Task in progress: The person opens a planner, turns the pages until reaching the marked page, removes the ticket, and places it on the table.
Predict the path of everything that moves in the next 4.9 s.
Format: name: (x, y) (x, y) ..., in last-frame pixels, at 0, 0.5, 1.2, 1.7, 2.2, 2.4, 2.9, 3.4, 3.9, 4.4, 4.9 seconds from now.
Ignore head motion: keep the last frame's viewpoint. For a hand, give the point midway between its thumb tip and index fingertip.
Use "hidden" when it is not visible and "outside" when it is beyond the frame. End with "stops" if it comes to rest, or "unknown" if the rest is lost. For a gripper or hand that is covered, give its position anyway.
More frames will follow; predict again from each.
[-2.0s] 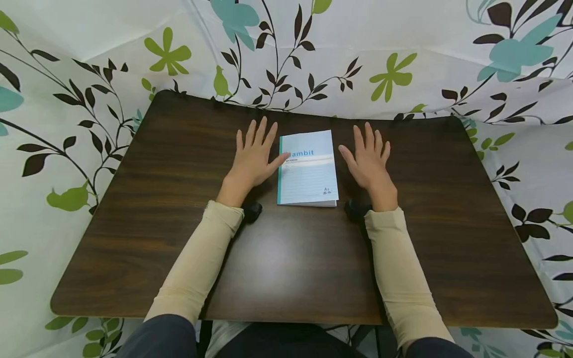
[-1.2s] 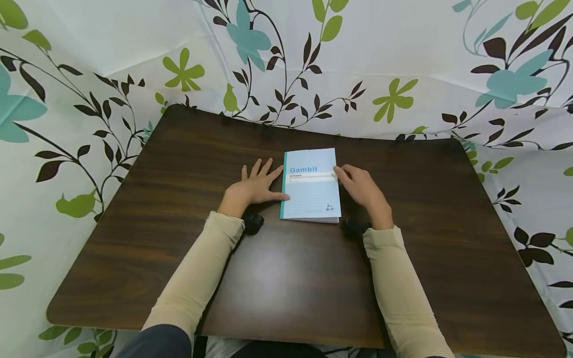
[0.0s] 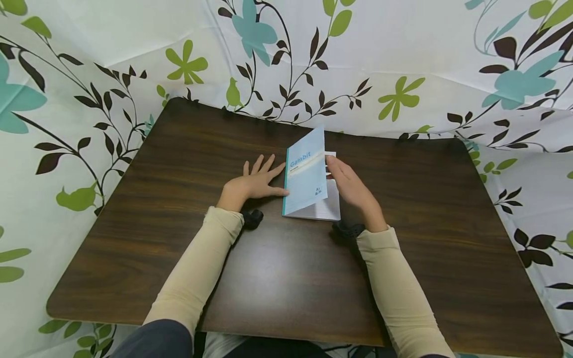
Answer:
light blue planner notebook: (309, 181) (305, 183) (296, 182) (287, 181) stops
left hand: (284, 176) (281, 144) (263, 141) (247, 147) (230, 160) (231, 161) (233, 169) stops
right hand: (321, 157) (299, 162) (298, 173) (313, 173) (318, 171) (319, 170) (322, 169) (325, 170) (324, 172) (329, 175) (330, 178)

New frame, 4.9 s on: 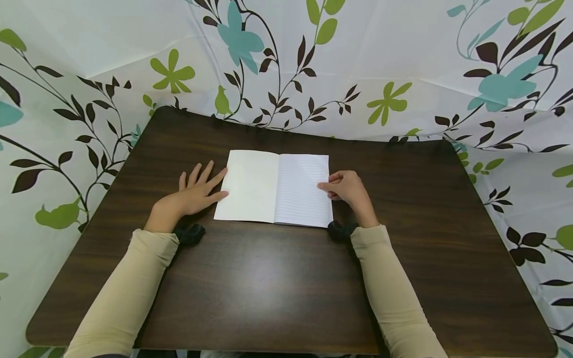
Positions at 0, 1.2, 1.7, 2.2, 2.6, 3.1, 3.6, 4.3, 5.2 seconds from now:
right hand: (322, 183) (323, 171) (315, 163) (300, 156) (286, 156) (272, 159) (261, 163) (250, 169) (233, 175)

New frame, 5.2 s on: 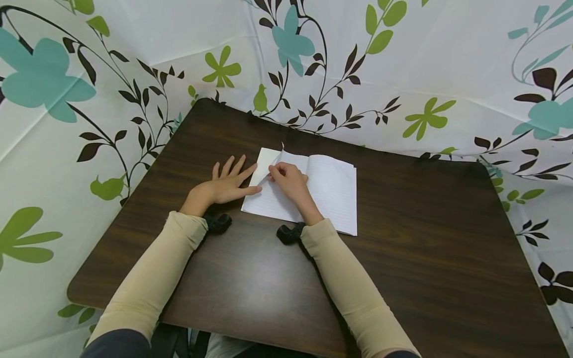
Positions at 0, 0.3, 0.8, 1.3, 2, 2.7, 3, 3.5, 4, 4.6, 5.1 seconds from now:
right hand: (267, 171) (265, 171) (262, 172) (265, 172) (301, 161) (336, 172) (344, 174) (347, 172) (348, 183) (352, 183) (357, 177)

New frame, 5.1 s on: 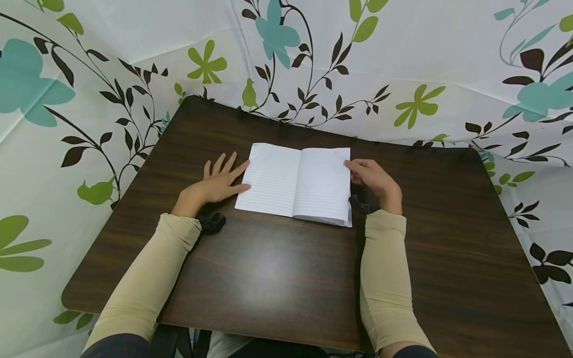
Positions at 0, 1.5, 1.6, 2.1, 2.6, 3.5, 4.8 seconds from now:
right hand: (349, 169) (316, 148) (313, 148) (302, 152) (289, 156) (273, 162) (266, 162)

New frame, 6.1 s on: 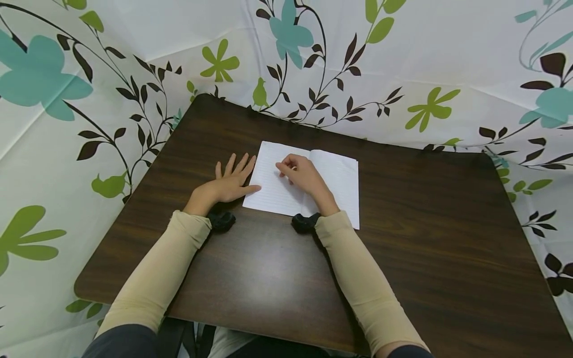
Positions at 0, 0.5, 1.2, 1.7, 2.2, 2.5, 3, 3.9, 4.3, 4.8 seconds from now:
right hand: (275, 167) (289, 175) (338, 172) (347, 172) (347, 169) (349, 173) (352, 173) (349, 156) (347, 152) (341, 149)

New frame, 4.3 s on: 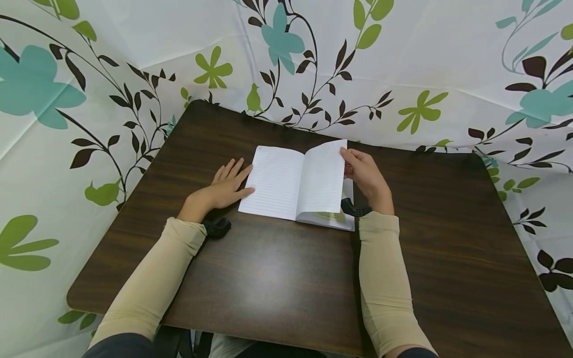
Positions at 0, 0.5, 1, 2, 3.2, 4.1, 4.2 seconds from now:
right hand: (340, 155) (334, 152) (324, 150) (296, 154) (272, 163) (266, 163) (266, 162)

